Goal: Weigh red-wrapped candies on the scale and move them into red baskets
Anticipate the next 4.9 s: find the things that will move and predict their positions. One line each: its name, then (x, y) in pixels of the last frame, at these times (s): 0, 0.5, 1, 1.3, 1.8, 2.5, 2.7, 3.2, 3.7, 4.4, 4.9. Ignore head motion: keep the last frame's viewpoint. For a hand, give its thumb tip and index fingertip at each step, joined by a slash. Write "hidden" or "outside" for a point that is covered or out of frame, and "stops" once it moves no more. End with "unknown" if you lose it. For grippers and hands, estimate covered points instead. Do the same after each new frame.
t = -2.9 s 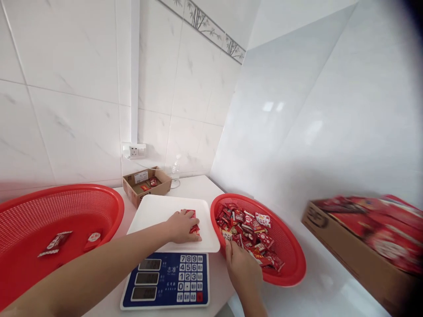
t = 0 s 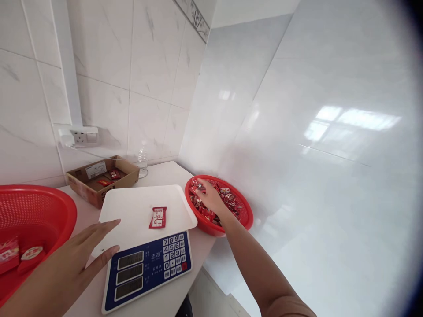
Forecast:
large red and white candy packet: hidden hidden (210, 198) (213, 188) (167, 209) (144, 217) stops
right hand: (196, 192)/(196, 180) (216, 202)/(215, 195) (210, 197)/(211, 192) (216, 186)/(215, 185) (177, 202)/(174, 196) (189, 200)/(187, 200) (182, 202)/(179, 199) (209, 215)/(210, 212) (211, 216)/(212, 216) (212, 216)/(213, 216) (210, 215)/(210, 214)

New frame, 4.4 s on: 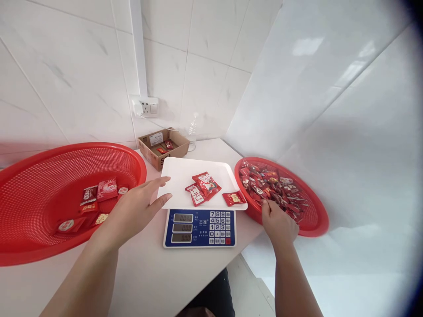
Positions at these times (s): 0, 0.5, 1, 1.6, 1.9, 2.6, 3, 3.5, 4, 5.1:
red candy with pale yellow label: (234, 198) (234, 198) (227, 196) (217, 189) stops
dark red candy with white emblem: hidden hidden hidden hidden hidden hidden (273, 193) (266, 197) (275, 190) (219, 200)
left hand: (169, 192)/(168, 179) (169, 193)/(169, 180) (170, 194)/(169, 180) (169, 195)/(169, 181) (170, 196)/(171, 181) (170, 199)/(171, 181) stops
right hand: (266, 202)/(265, 202) (265, 201)/(263, 199) (219, 209)/(216, 200) (227, 201)/(223, 190) (260, 198)/(260, 187) (269, 198)/(271, 191) (266, 193)/(264, 188) (258, 196)/(260, 195) (269, 187)/(268, 183) (259, 196)/(259, 195)

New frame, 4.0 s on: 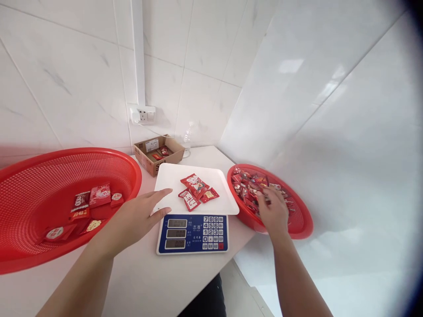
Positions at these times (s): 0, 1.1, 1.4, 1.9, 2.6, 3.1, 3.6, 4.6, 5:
dark red candy with white emblem: (264, 195) (212, 205) (212, 205) (212, 205) (212, 205) (212, 205) (212, 205) (212, 205) (199, 199)
right hand: (259, 192)/(258, 189) (250, 201)/(250, 200) (250, 203)/(249, 204) (249, 203)/(249, 205) (250, 203)/(248, 205) stops

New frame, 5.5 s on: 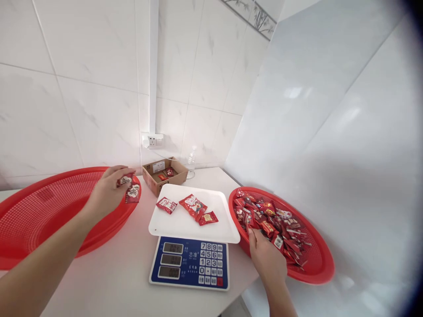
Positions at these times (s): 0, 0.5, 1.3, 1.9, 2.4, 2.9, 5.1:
large red and white candy packet: (193, 206) (193, 206) (193, 206) (196, 208) (186, 209) (178, 208) hidden
dark red candy with white emblem: (124, 180) hidden hidden (102, 228) (102, 228) (102, 228) hidden
dark red candy with white emblem: (133, 193) (92, 216) (92, 216) (92, 216) (92, 216) (92, 216) hidden
left hand: (127, 179)/(134, 172) (142, 201)/(147, 193) (146, 189)/(151, 182) (194, 209)/(197, 198) (187, 211)/(187, 194) (182, 202)/(179, 202) unknown
right hand: (252, 231)/(249, 233) (252, 232)/(248, 234) (251, 232)/(248, 234) (251, 232)/(248, 234) (251, 232)/(247, 234) (251, 232)/(248, 233) (248, 229)/(243, 226)

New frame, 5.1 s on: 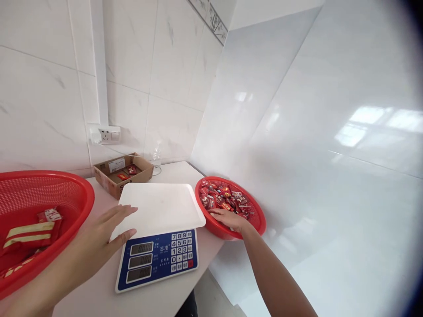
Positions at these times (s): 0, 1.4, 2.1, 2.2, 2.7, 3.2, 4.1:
red packet with yellow picture: hidden hidden (231, 212) (230, 208) (232, 199) (217, 195) (170, 220)
red candy with white label: hidden hidden (240, 204) (242, 201) (247, 195) (234, 190) (188, 203)
right hand: (212, 213)/(208, 211) (228, 229)/(222, 211) (239, 206)/(235, 200) (240, 203)/(237, 197) (243, 197)/(243, 191) (228, 190)/(230, 185) (186, 205)/(187, 200)

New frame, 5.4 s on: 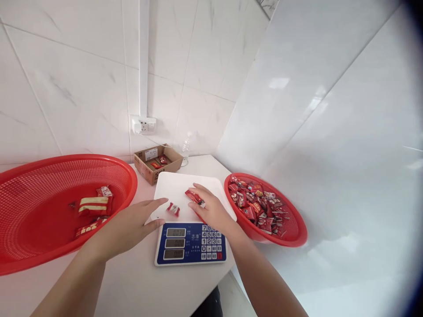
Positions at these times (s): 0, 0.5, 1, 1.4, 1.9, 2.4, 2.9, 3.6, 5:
red candy with white label: (173, 209) (159, 215) (179, 214) stops
dark red and white candy: hidden hidden hidden hidden (253, 211) (262, 215) (218, 199) (186, 204) (186, 204)
left hand: (164, 217)/(166, 199) (164, 216)/(166, 210) (173, 205)/(173, 188) (142, 186)/(151, 176) (140, 186)/(150, 174) (145, 187)/(155, 180) (145, 189)/(154, 182) (140, 188)/(151, 180) (173, 214)/(175, 203)
right hand: (192, 202)/(189, 189) (253, 213)/(254, 209) (249, 215)/(249, 210) (249, 215)/(249, 212) (252, 214)/(251, 216) (264, 217)/(262, 206) (224, 197)/(223, 194) (244, 213)/(243, 214) (244, 212)/(243, 217)

